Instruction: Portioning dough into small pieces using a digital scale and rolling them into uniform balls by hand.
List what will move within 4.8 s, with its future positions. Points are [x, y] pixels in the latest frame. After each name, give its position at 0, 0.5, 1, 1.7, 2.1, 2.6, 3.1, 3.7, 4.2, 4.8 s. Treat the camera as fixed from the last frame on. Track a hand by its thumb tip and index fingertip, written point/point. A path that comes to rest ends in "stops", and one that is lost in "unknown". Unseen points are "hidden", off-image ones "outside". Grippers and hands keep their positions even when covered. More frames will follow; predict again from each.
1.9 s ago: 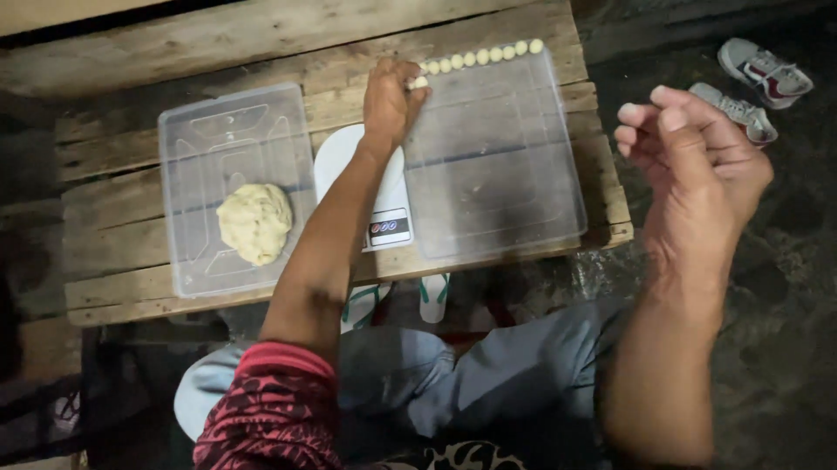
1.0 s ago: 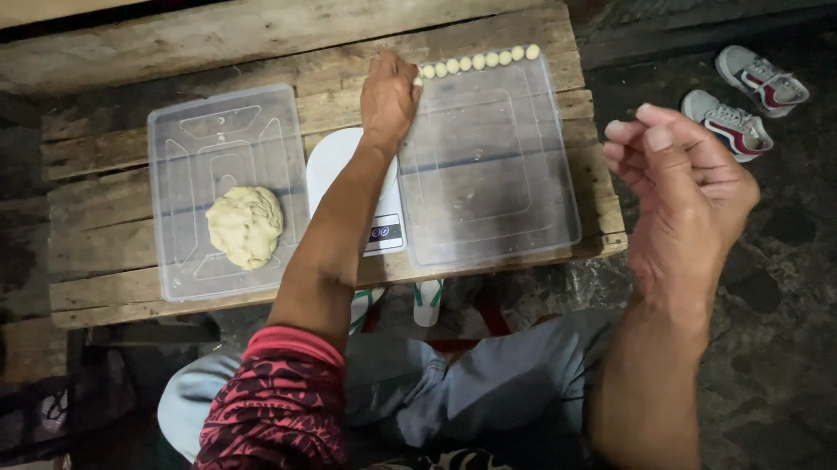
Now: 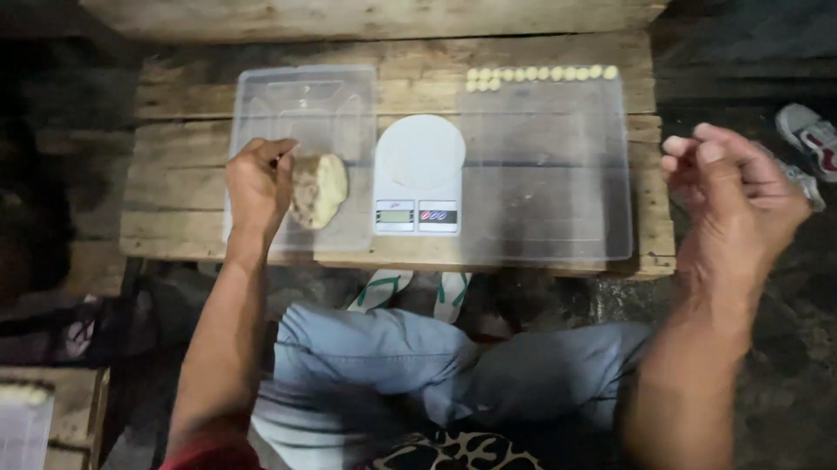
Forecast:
small dough ball: hidden hidden hidden hidden [278, 184] [295, 165] [414, 149] stops
left hand: [290, 160]/[296, 147] [287, 196]/[276, 175] [286, 187]/[280, 180] [288, 185]/[278, 175] [278, 179]/[275, 179] [293, 169]/[294, 160] [412, 152]/[412, 148] [277, 192]/[272, 179] [287, 205]/[277, 202] [320, 181]/[318, 166]
right hand: [711, 147]/[711, 132] [654, 149]/[657, 135] [622, 157]/[626, 144] [607, 165]/[611, 148] [601, 167]/[604, 151] [602, 167]/[605, 151] [598, 168]/[601, 154] [599, 168]/[603, 152] [582, 171]/[585, 157] [567, 180]/[572, 162]

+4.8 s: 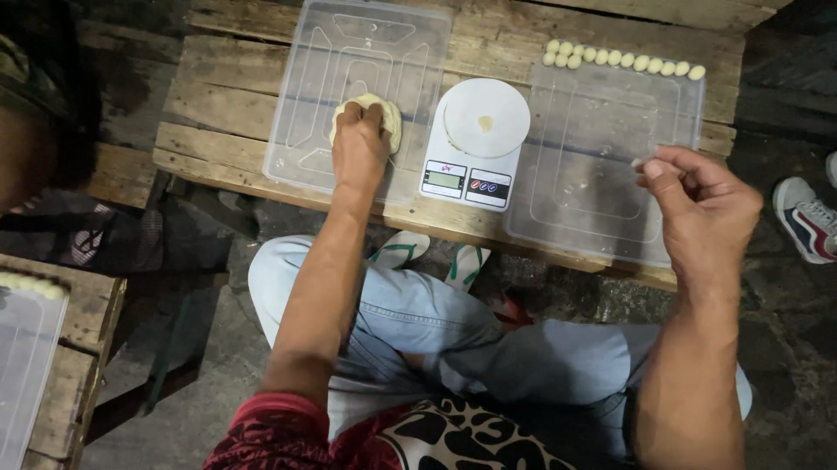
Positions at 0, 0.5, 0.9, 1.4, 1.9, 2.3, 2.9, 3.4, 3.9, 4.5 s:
small dough ball: [484, 123] [484, 123] [484, 123] [484, 123] [484, 123] [484, 123] [528, 145] [571, 168] [578, 181] hidden
left hand: [379, 133]/[379, 117] [371, 122]/[365, 112] [367, 117]/[361, 107] [484, 122]/[484, 106] [464, 135]/[476, 99] [431, 118]/[434, 115] [489, 125]/[486, 114] [562, 164]/[565, 150] [569, 178]/[572, 162] [546, 171]/[566, 158]
right hand: [652, 170]/[661, 153] [654, 172]/[661, 152] [656, 172]/[664, 151] [658, 175]/[666, 154] [659, 176]/[668, 154] [633, 182]/[639, 160] [596, 201]/[601, 174] [578, 171]/[584, 159] [593, 181]/[581, 176] [554, 172]/[567, 138]

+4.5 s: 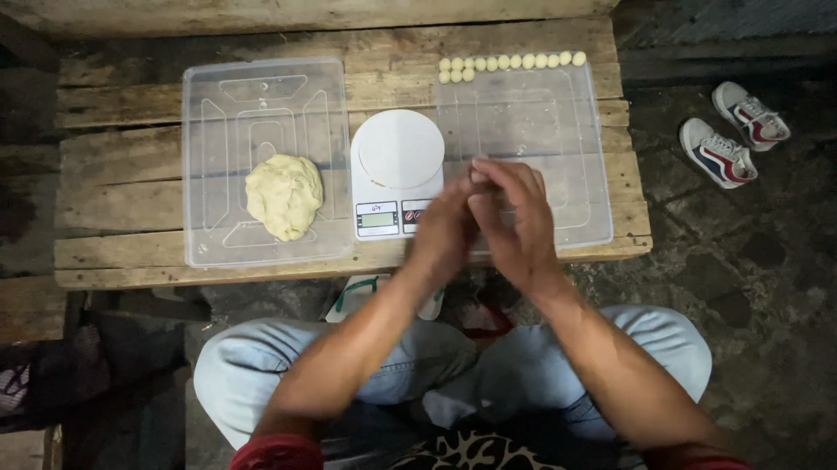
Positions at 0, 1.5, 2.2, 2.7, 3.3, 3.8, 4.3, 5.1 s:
left hand: [465, 192]/[480, 172] [435, 182]/[471, 154] [438, 172]/[478, 149] [413, 180]/[457, 144] [448, 186]/[481, 187] [450, 180]/[460, 154] [399, 260]/[399, 236] [459, 292]/[443, 265]
right hand: [468, 200]/[471, 162] [416, 294]/[398, 230] [438, 258]/[429, 204] [407, 277]/[388, 219] [458, 193]/[460, 133] [579, 146]/[585, 118] [561, 256]/[571, 233] [460, 268]/[457, 253]

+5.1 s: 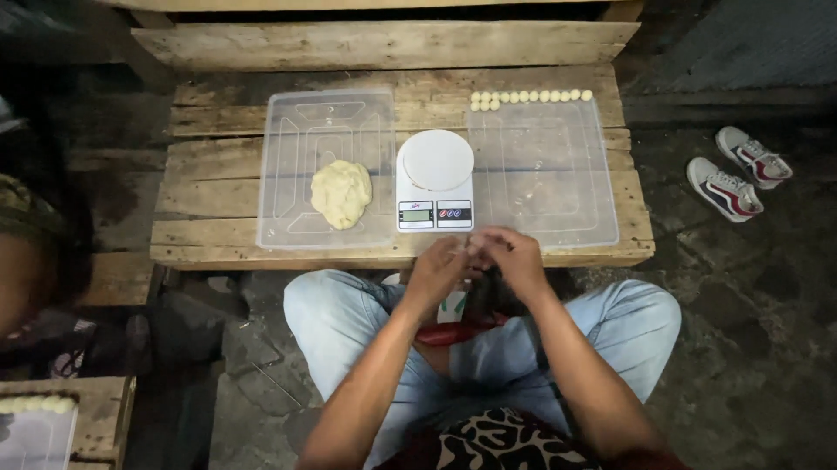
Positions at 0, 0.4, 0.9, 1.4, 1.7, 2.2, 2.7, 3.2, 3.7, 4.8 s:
small dough ball: hidden [523, 138] [499, 100] stops
small piece of dough: hidden hidden hidden hidden hidden hidden hidden [360, 200] [387, 208] [421, 153]
left hand: [479, 250]/[465, 240] [451, 293]/[449, 290] [449, 294]/[450, 287] [451, 289]/[449, 284] [406, 254]/[409, 261] [354, 224]/[323, 195] [355, 219]/[331, 196] [351, 215]/[337, 194] [373, 223]/[345, 197] [424, 157]/[421, 151]
right hand: [479, 244]/[477, 232] [521, 127]/[517, 122] [529, 97]/[519, 100] [516, 104]/[520, 99] [503, 130]/[509, 125] [348, 212]/[360, 184] [349, 203]/[364, 188] [357, 207]/[364, 195] [397, 210]/[396, 205] [505, 253]/[496, 255]

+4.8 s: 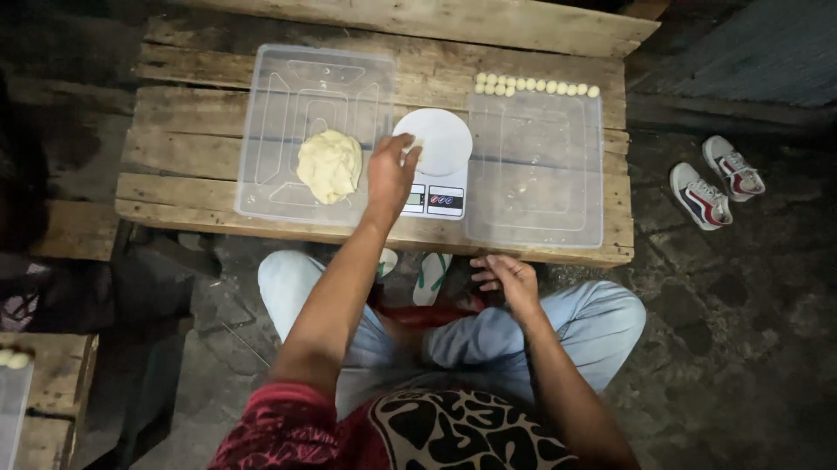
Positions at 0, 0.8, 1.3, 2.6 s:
small piece of dough: [416, 144] [400, 161] [432, 148] [414, 146]
left hand: [419, 148]/[415, 140] [402, 169]/[392, 161] [427, 159]/[424, 138] [419, 275]/[421, 267]
right hand: [492, 259]/[483, 260] [477, 264]/[473, 265] [479, 263]/[474, 263] [345, 185]/[355, 169]

